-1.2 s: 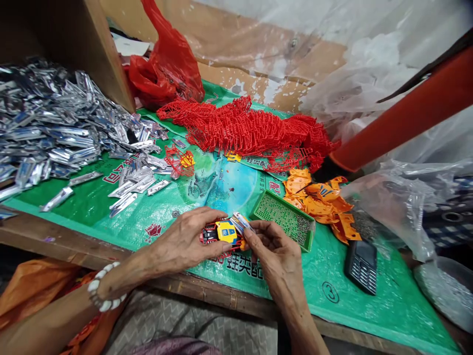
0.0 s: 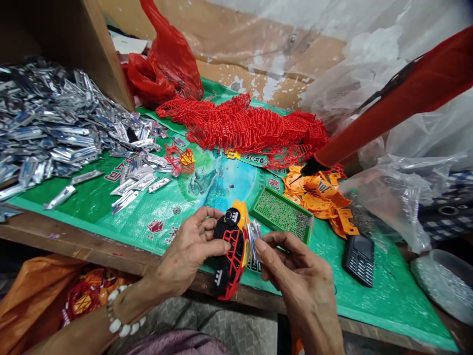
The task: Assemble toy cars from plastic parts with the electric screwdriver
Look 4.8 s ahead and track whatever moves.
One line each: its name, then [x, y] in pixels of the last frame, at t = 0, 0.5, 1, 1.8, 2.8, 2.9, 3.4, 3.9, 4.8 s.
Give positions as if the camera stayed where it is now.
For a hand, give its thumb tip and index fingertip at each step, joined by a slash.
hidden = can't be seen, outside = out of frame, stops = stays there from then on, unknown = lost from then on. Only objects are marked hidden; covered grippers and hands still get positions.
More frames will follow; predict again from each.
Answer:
yellow, red and black toy car: [231, 249] [241, 255] [243, 254] [246, 254] [239, 252] [235, 252] [222, 248] [234, 243] [257, 247]
silver side trim piece: [255, 240] [249, 261] [250, 260] [251, 257] [241, 247] [237, 247] [229, 244] [236, 239] [254, 242]
red electric screwdriver: [399, 106] [399, 106] [399, 106] [399, 106] [399, 106] [399, 106] [399, 106] [399, 106] [452, 93]
left hand: [235, 248]/[224, 219] [247, 257]/[234, 230] [247, 256]/[243, 231] [250, 257]/[245, 231] [245, 245]/[248, 225] [243, 244]/[250, 224] [235, 239]/[245, 217] [240, 242]/[243, 249] [255, 247]/[254, 254]
right hand: [254, 239]/[257, 248] [255, 270]/[250, 272] [258, 271]/[249, 263] [257, 265]/[253, 271] [253, 253]/[251, 239] [255, 242]/[266, 214] [235, 240]/[231, 235] [246, 243]/[242, 229] [380, 104]/[375, 95]

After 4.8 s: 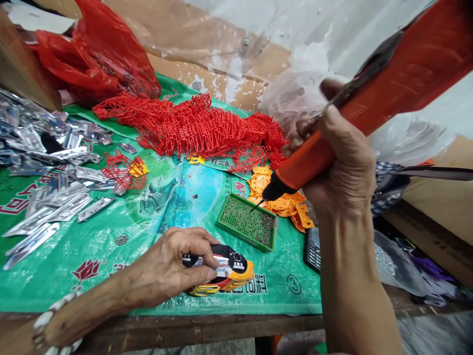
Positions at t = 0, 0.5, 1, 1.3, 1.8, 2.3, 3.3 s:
red electric screwdriver: [373, 104] [346, 131] [329, 135] [324, 136] [318, 140] [316, 139] [305, 216]
left hand: [217, 272]/[217, 279] [216, 273]/[216, 281] [216, 270]/[219, 278] [215, 271]/[216, 274] [221, 269]/[223, 283] [222, 267]/[224, 280] [217, 271]/[217, 253]
right hand: [318, 111]/[313, 102] [278, 147]/[286, 148] [273, 147]/[279, 153] [267, 148]/[276, 155] [267, 148]/[277, 156] [265, 149]/[273, 160] [361, 103]/[311, 176]

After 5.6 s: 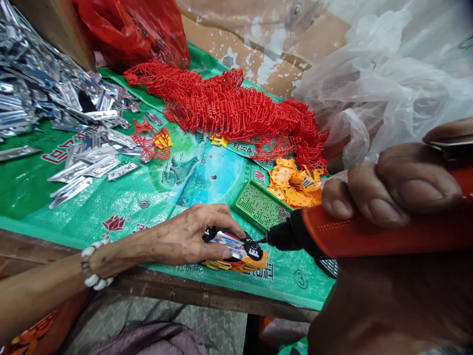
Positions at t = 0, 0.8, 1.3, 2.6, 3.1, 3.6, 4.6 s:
red electric screwdriver: hidden hidden hidden [392, 130] [393, 122] [395, 192] hidden
left hand: [235, 255]/[246, 243] [237, 254]/[234, 248] [234, 262]/[236, 252] [229, 262]/[236, 248] [230, 261]/[238, 247] [232, 260]/[236, 241] [232, 262]/[234, 241]

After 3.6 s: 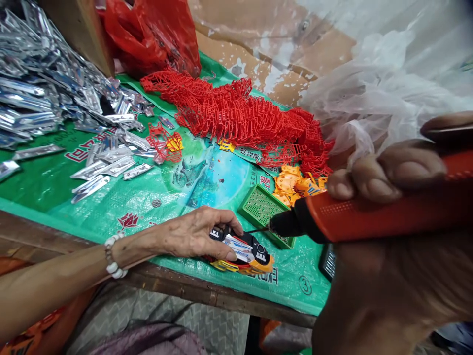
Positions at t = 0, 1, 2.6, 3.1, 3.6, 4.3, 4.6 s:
yellow, red and black toy car: [240, 250] [241, 251] [229, 231] [228, 228] [227, 224] [217, 228] [212, 237]
silver side trim piece: [137, 171] [137, 171] [137, 171] [135, 171] [188, 153] [238, 217] [238, 231]
red electric screwdriver: [399, 202] [371, 219] [376, 154] stops
left hand: [241, 261]/[243, 244] [240, 262]/[241, 243] [229, 246]/[226, 228] unknown

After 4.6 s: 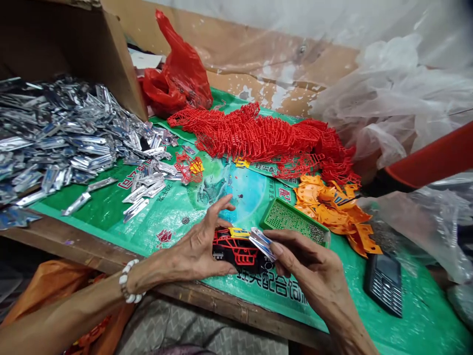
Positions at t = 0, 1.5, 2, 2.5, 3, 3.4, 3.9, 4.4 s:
yellow, red and black toy car: [238, 250] [253, 245] [254, 246] [254, 245] [251, 243] [249, 243] [248, 256] [252, 250]
silver side trim piece: [262, 244] [253, 215] [254, 223] [253, 224] [273, 227] [274, 246] [273, 234] [278, 227]
left hand: [237, 276]/[231, 197] [243, 257]/[252, 198] [243, 257]/[252, 199] [240, 257]/[250, 199] [244, 256]/[257, 208] [245, 255]/[254, 214] [258, 250]/[247, 221] [253, 248]/[230, 214]
right hand: [269, 243]/[260, 238] [258, 217]/[255, 212] [256, 220]/[254, 216] [256, 221]/[254, 217] [278, 229]/[277, 211] [278, 247]/[277, 236] [275, 233]/[272, 224] [277, 227]/[276, 219]

